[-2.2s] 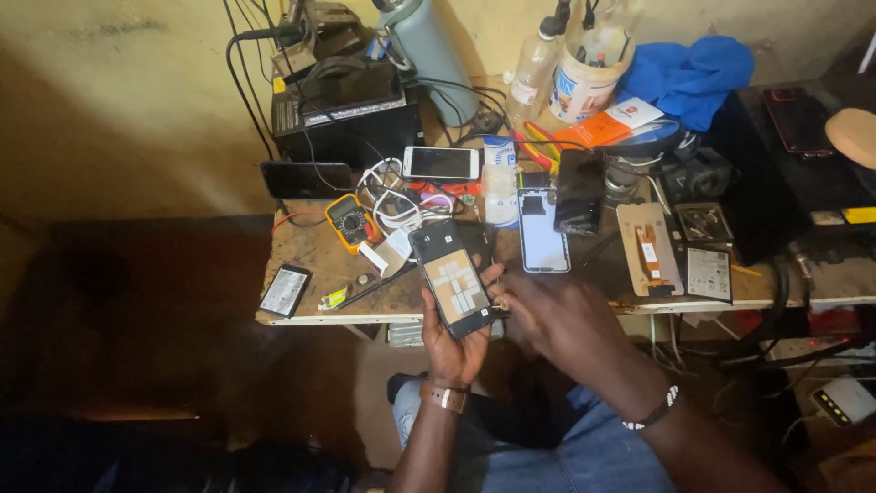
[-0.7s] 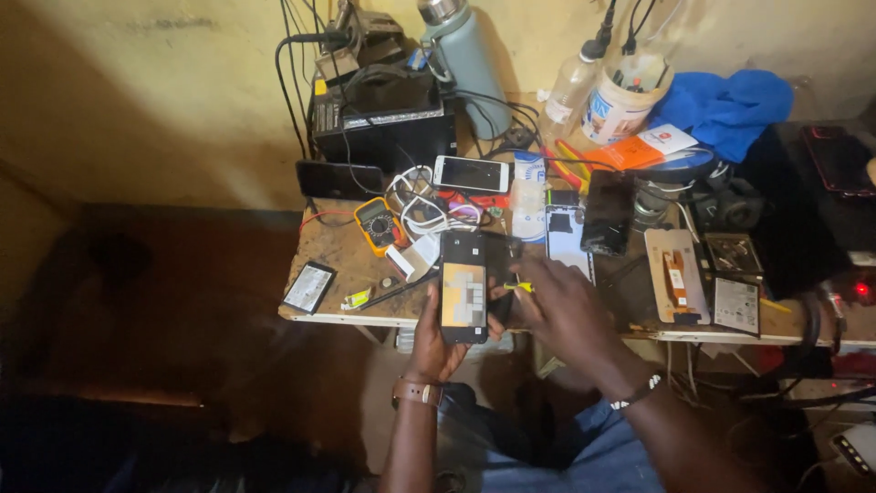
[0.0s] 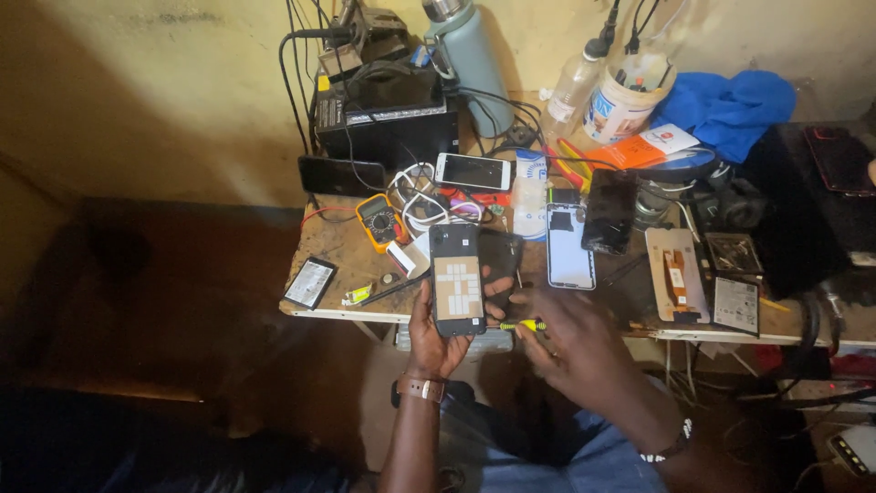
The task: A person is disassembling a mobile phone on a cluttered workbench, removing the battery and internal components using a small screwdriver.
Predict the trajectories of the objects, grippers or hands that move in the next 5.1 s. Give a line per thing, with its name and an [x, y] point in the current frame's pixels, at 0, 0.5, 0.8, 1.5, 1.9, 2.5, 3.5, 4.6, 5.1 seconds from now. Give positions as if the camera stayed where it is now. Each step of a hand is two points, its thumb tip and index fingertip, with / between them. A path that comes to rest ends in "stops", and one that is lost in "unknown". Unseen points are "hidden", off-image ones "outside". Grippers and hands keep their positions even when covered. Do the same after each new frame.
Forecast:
small yellow screwdriver: [524, 326] [522, 327] [522, 328] [521, 326] [513, 321] hidden hidden [527, 308] [532, 302]
small black speaker cover: [461, 327] [461, 325] [463, 326] [462, 326] [463, 317] [464, 317] [470, 318] [473, 316] [480, 313]
black motherboard cover: [453, 241] [453, 241] [455, 240] [454, 240] [433, 235] [430, 238] [435, 240] [437, 238] [445, 236]
left hand: [425, 280]/[488, 269] [428, 280]/[487, 268] [431, 280]/[490, 268] [429, 280]/[488, 268] [422, 285]/[471, 254] [419, 290]/[466, 260] [423, 287]/[472, 258] [429, 288]/[477, 255] [437, 286]/[483, 253]
right hand: [524, 339]/[514, 304] [520, 337]/[510, 305] [517, 338]/[511, 310] [518, 334]/[513, 305] [507, 341]/[499, 307] [515, 323]/[485, 283] [498, 301]/[499, 292] [506, 329]/[521, 281] [511, 317]/[514, 271]

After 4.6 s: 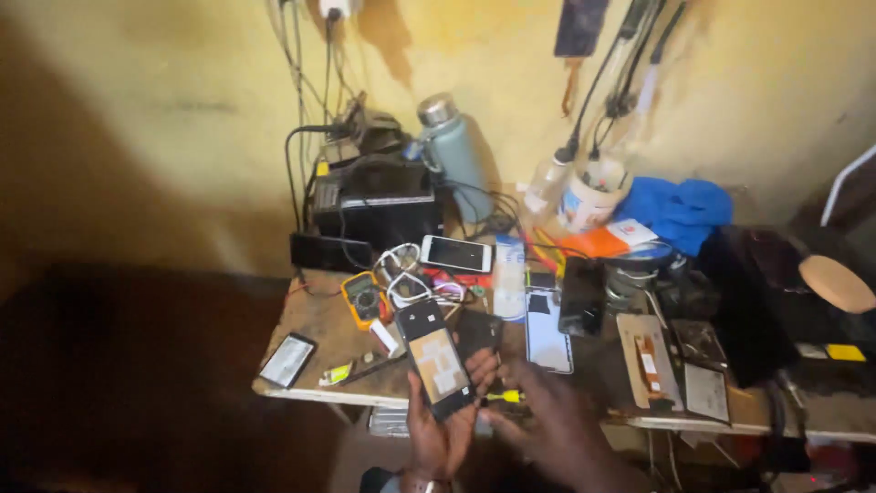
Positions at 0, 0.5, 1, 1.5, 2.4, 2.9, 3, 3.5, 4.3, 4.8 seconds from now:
small yellow screwdriver: [506, 396] [511, 390] [504, 390] [501, 390] [510, 391] [517, 364] [504, 366] [513, 384] [494, 401] hidden
black motherboard cover: [420, 322] [427, 319] [416, 318] [413, 320] [412, 318] [429, 315] [440, 316] [425, 316] stops
left hand: [410, 373]/[458, 340] [418, 371]/[463, 337] [405, 370]/[452, 335] [403, 371]/[451, 335] [402, 370]/[449, 335] [412, 370]/[477, 355] [423, 368]/[472, 344] [406, 366]/[457, 335] stops
right hand: [486, 418]/[500, 367] [491, 405]/[493, 357] [502, 399]/[499, 383] [511, 403]/[494, 382] [509, 399]/[503, 375] [516, 365]/[516, 348] [508, 371]/[503, 354] [500, 385]/[490, 361] [490, 407]/[483, 384] [486, 416]/[474, 395]

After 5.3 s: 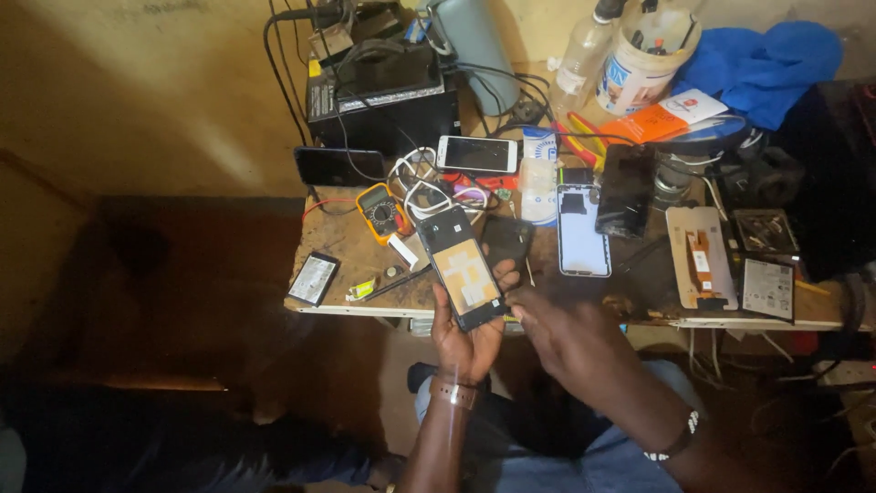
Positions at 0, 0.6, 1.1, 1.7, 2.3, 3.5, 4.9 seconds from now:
opened smartphone: [461, 268] [458, 268] [460, 267] [460, 269] [460, 268] [460, 264] [530, 278]
small yellow screwdriver: hidden [516, 311] [520, 306] [513, 312] [513, 311] [530, 267] [639, 254]
small black speaker cover: [480, 316] [477, 315] [480, 314] [480, 316] [479, 315] [473, 313] [542, 330]
black motherboard cover: [445, 229] [441, 229] [443, 228] [444, 231] [443, 230] [449, 225] [520, 234]
left hand: [436, 285]/[483, 249] [433, 282]/[476, 247] [432, 283]/[478, 246] [434, 283]/[474, 249] [432, 283]/[478, 249] [430, 276]/[484, 252] [499, 285]/[553, 267]
right hand: [519, 319]/[507, 308] [523, 332]/[499, 301] [515, 319]/[504, 291] [513, 329]/[490, 295] [517, 328]/[496, 301] [524, 278]/[527, 253] [633, 267]/[640, 237]

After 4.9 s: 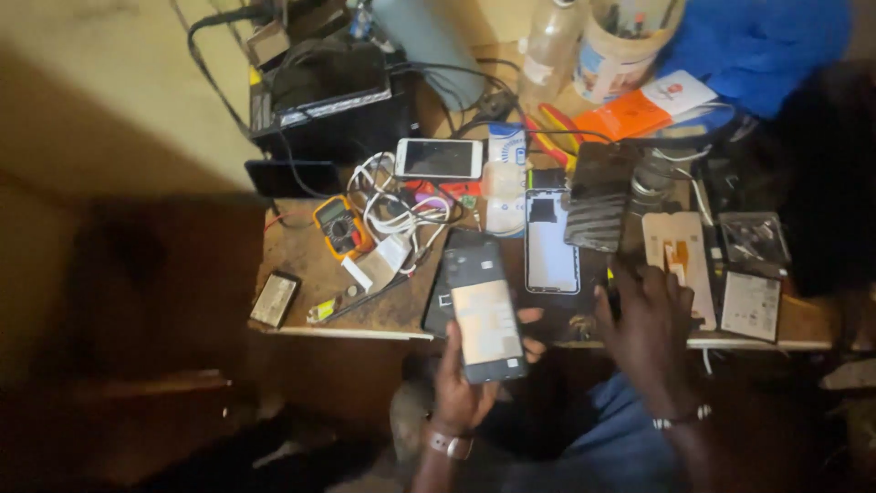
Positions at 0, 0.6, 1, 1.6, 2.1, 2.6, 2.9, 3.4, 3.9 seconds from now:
opened smartphone: [485, 312] [577, 391] [583, 477] [583, 476] outside outside outside outside outside
small yellow screwdriver: [609, 275] [589, 276] stops
small black speaker cover: [495, 370] [590, 464] outside outside outside outside outside outside [668, 454]
black motherboard cover: [474, 264] [566, 335] [565, 393] [566, 385] [578, 431] [576, 430] [572, 423] [572, 438] [518, 449]
left hand: [449, 322]/[511, 297] [604, 479]/[541, 415] [535, 477]/[585, 457] outside/[540, 473] outside/[630, 479] outside/[628, 488] outside/[625, 483] outside outside/[561, 491]
right hand: [601, 292]/[610, 258] outside/[601, 480] outside outside outside outside outside outside [689, 456]/[669, 411]

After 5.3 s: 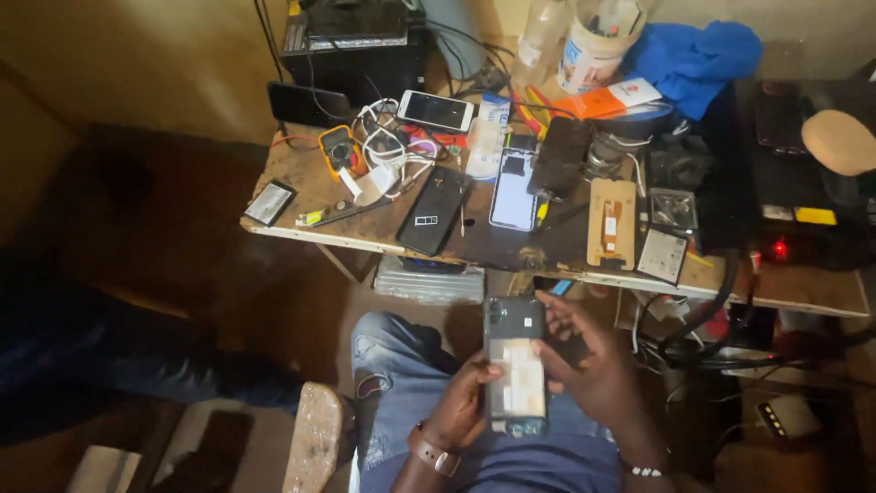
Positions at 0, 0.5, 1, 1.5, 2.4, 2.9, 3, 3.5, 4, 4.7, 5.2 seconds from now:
opened smartphone: [516, 366] [517, 396] [511, 402] [511, 404] [511, 409] [508, 403] [499, 403] [466, 386] [459, 365] [485, 380] [504, 383]
black motherboard cover: [515, 318] [530, 339] [516, 347] [510, 351] [512, 361] [540, 325] [572, 295] [502, 242] [476, 203] stops
Samsung battery with white label: [662, 255] [662, 255] [662, 255] [662, 255] [662, 255] [662, 255] [662, 255] [662, 255] [662, 255] [662, 245] [651, 289]
left hand: [497, 371]/[518, 348] [493, 406]/[491, 382] [494, 387]/[529, 395] [505, 417]/[503, 389] [499, 388]/[528, 332] [486, 384]/[545, 379] [478, 385]/[539, 352] [439, 373]/[505, 341] [436, 354]/[486, 322] [457, 357]/[505, 328] [466, 359]/[532, 339]
right hand: [537, 345]/[539, 294] [547, 370]/[542, 320] [528, 370]/[522, 337] [526, 368]/[515, 337] [524, 383]/[519, 332] [577, 330]/[566, 300] [595, 305]/[605, 285] [514, 240]/[519, 229] [667, 275]/[705, 255] [663, 245]/[687, 235] [657, 304]/[692, 260]

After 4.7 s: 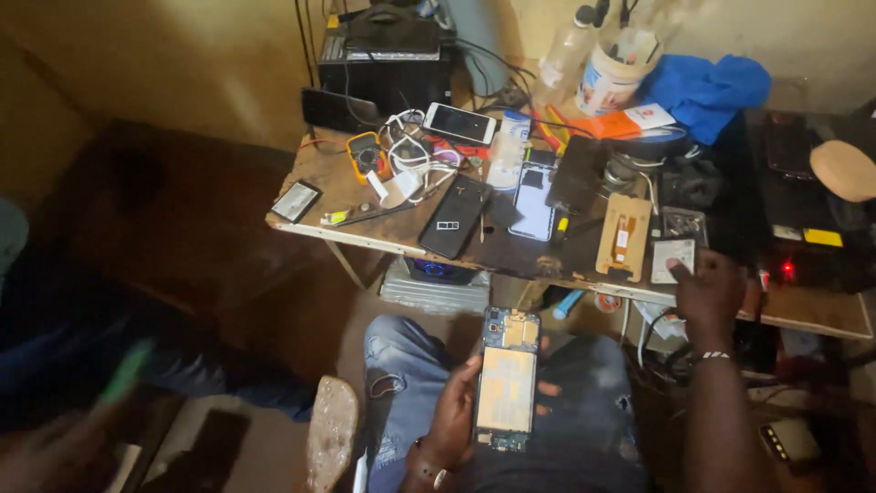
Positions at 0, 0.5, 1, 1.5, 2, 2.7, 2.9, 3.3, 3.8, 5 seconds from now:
opened smartphone: [506, 379] [524, 383] [532, 392] [531, 394] [531, 394] [525, 377] [526, 375] [516, 376] [517, 378] [514, 369]
Samsung battery with white label: [672, 262] [668, 298] [540, 394] [528, 407] [525, 402] [524, 386] [524, 384] [515, 387] [518, 391] [513, 383]
left hand: [480, 355]/[526, 330] [489, 357]/[552, 342] [504, 394]/[504, 375] [499, 371]/[527, 357] [506, 376]/[528, 341] [500, 364]/[513, 333] [502, 358]/[523, 328] [483, 351]/[539, 335] [483, 362]/[508, 336] [500, 360]/[509, 328]
right hand: [672, 262]/[696, 254] [673, 313]/[706, 273] [570, 394]/[573, 371] [553, 404]/[551, 384] [553, 406]/[557, 366] [548, 419]/[538, 404] [545, 416]/[527, 398] [557, 398]/[535, 421] [545, 366]/[526, 381] [529, 398]/[511, 387]

